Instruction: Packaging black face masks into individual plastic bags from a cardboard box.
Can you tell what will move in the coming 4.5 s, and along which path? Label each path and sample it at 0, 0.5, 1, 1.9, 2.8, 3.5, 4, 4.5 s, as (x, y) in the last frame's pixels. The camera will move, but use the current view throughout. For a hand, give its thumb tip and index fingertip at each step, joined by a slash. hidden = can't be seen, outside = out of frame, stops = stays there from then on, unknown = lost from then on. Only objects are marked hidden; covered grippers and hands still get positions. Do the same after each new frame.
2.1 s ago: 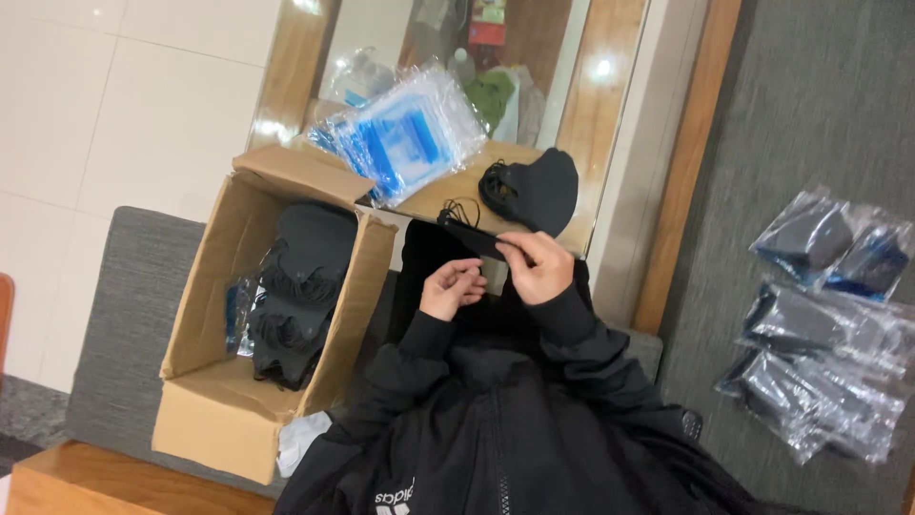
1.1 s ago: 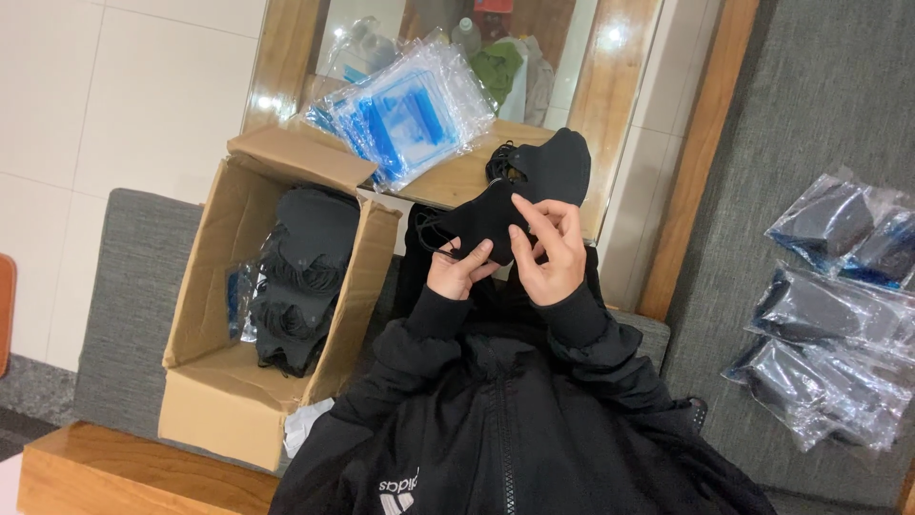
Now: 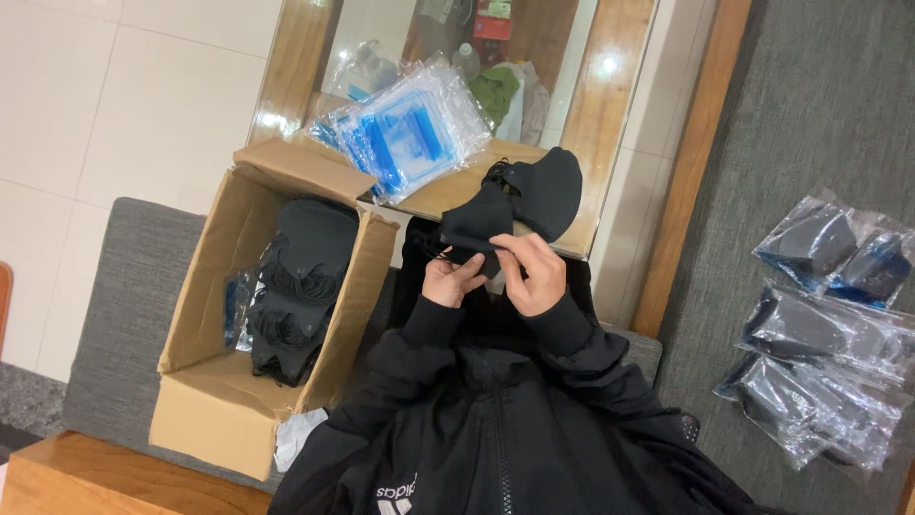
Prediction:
black face mask: (469, 246) (446, 226) (459, 228) (475, 224) (468, 239) (548, 193) hidden hidden
black face mask: (478, 219) (544, 184) (547, 187) (550, 186) (552, 194) hidden hidden hidden
left hand: (483, 257)/(474, 246) (460, 245)/(451, 240) (472, 246)/(463, 239) (482, 257)/(471, 253) (492, 262)/(488, 262) unknown
right hand: (501, 244)/(491, 238) (555, 207)/(562, 199) (561, 210)/(583, 185) (557, 208)/(574, 183) (500, 245)/(499, 237) (564, 214)/(577, 226) (563, 210)/(595, 187) (554, 206)/(581, 197)

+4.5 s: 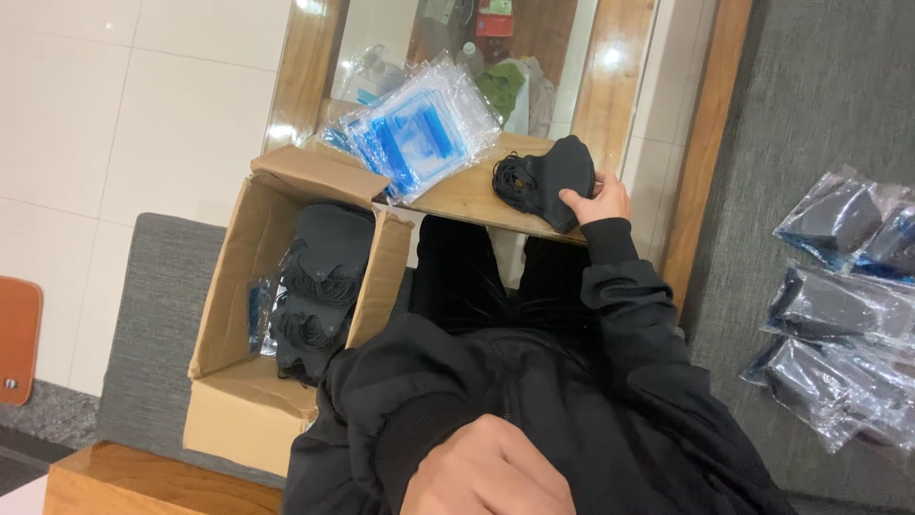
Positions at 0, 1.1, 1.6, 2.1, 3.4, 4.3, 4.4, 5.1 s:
stack of black masks: (549, 183) (550, 185) (554, 189) (553, 188) (548, 191) (530, 209) (532, 207) (544, 210)
left hand: (545, 476)/outside (538, 196)/(544, 148) (549, 207)/(564, 157) (537, 203)/(555, 162) (533, 208)/(557, 163) (525, 191)/(521, 172) (521, 183)/(526, 177) (453, 171)/(449, 142)
right hand: (561, 192)/(589, 181) (550, 199)/(564, 176) (551, 204)/(567, 179) (563, 202)/(570, 176) (556, 206)/(565, 177) (542, 212)/(552, 187) (537, 212)/(550, 194) (548, 211)/(563, 204)

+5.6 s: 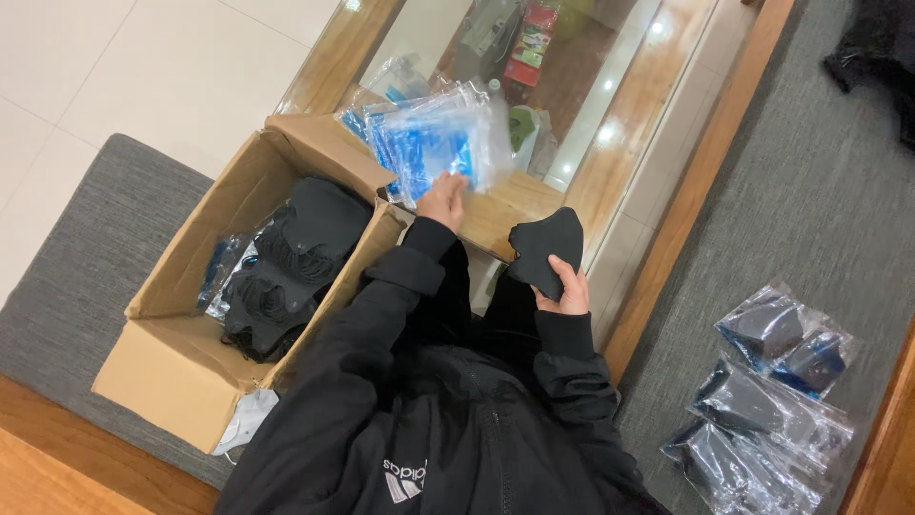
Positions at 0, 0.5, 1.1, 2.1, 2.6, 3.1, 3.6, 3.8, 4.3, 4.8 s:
stack of black masks: (546, 249) (478, 232) (459, 215) (585, 252) (572, 261) (572, 261) (574, 264) (575, 263) (563, 269) (563, 262)
clear plastic bag with blue print: (443, 150) (450, 145) (438, 98) (521, 210) (525, 202) (531, 206) (544, 209) (550, 209) (528, 210) (542, 226)
left hand: (463, 184)/(466, 179) (465, 159)/(463, 161) (428, 100)/(435, 96) (541, 260)/(535, 237) (535, 243)/(533, 240) (551, 250)/(549, 249) (568, 278)/(570, 270) (559, 266)/(564, 248) (526, 230)/(528, 229) (548, 271)/(550, 246)
right hand: (549, 254)/(562, 246) (472, 235)/(488, 178) (454, 213)/(472, 162) (585, 259)/(616, 226) (572, 265)/(592, 245) (569, 262)/(580, 242) (581, 253)/(588, 247) (585, 251)/(592, 248) (578, 253)/(583, 254) (579, 247)/(580, 243)

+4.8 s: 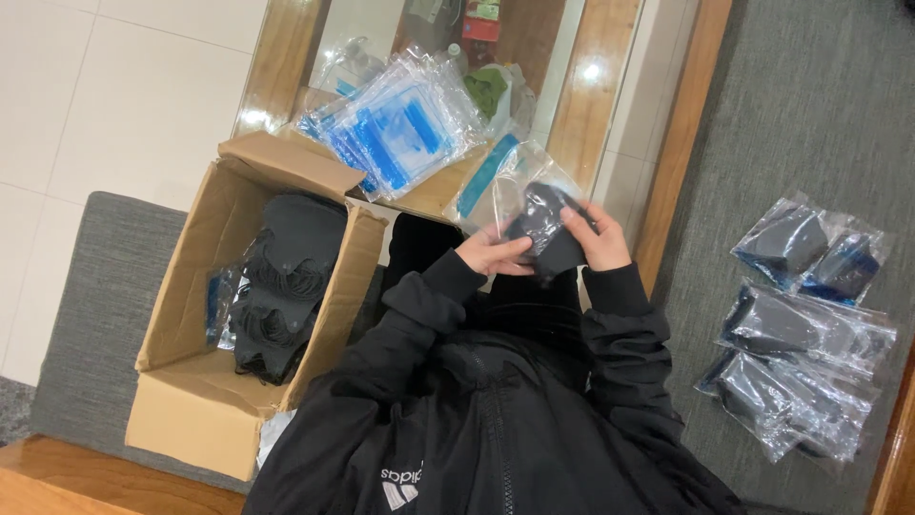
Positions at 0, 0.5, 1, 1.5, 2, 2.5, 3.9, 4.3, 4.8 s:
stack of black masks: (549, 229) (541, 209) (551, 204) (532, 229) (491, 195) (545, 208) (690, 252) (713, 316) (736, 297)
clear plastic bag with blue print: (518, 197) (513, 186) (538, 195) (532, 227) (499, 200) (545, 205) (708, 248) (738, 321) (758, 303)
left hand: (534, 243)/(533, 216) (534, 231)/(532, 210) (547, 267)/(543, 222) (530, 236)/(531, 210) (497, 203)/(491, 185) (508, 214)/(482, 166) (484, 284)/(488, 276) (483, 284)/(486, 278) (478, 288)/(482, 280)
right hand: (562, 210)/(563, 206) (554, 230)/(567, 194) (558, 221)/(573, 192) (548, 244)/(560, 205) (597, 205)/(638, 176) (543, 223)/(590, 174) (693, 254)/(733, 257) (716, 318)/(747, 335) (741, 298)/(775, 322)

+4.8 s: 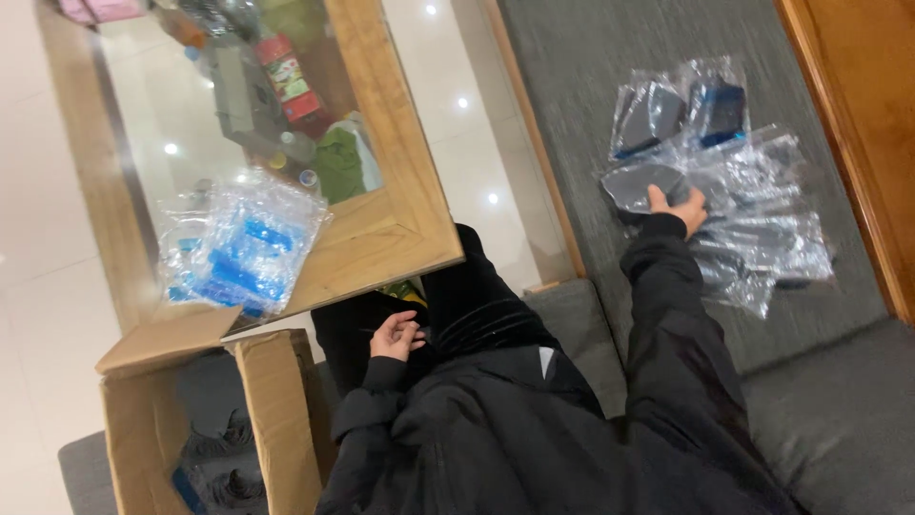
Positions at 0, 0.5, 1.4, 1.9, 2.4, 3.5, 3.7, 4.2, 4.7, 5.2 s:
stack of black masks: (217, 403) (217, 403) (217, 403) (224, 383) (222, 382) (184, 385) (172, 386) (382, 256) (374, 260) (378, 252)
left hand: (415, 325)/(416, 315) (420, 335)/(421, 324) outside (203, 383)/(185, 389) (216, 378)/(173, 385) unknown
right hand: (651, 186)/(692, 188) (522, 197)/(542, 173) (398, 284)/(351, 253) (397, 283)/(348, 253) (395, 282)/(349, 252) (396, 283)/(351, 256) (388, 296)/(351, 255) (384, 264)/(371, 232) stops

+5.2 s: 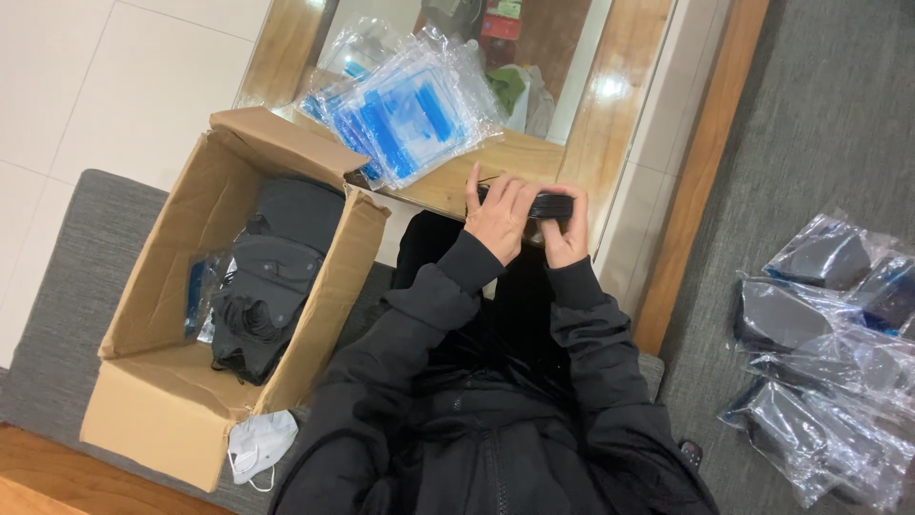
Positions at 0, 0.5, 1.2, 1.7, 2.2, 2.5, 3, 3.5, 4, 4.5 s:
stack of black masks: (535, 203) (504, 211) (472, 221) (471, 225) (465, 232) (440, 225) (447, 227) (454, 221) (455, 227) (455, 229)
black face mask: hidden hidden hidden hidden (489, 234) (542, 196) stops
left hand: (521, 214)/(541, 183) (521, 258)/(503, 236) (494, 240)/(481, 225) (498, 242)/(483, 224) (491, 256)/(481, 239) (466, 244)/(461, 241) (474, 252)/(464, 243) (468, 246)/(461, 229) (471, 243)/(465, 228) (473, 245)/(467, 235)
right hand: (544, 214)/(553, 186) (533, 224)/(554, 200) (500, 255)/(525, 216) (501, 254)/(498, 247) (518, 249)/(519, 244) (567, 218)/(569, 217) (556, 228)/(569, 207) (551, 230)/(559, 207) (497, 233)/(492, 211) (492, 234)/(494, 208)

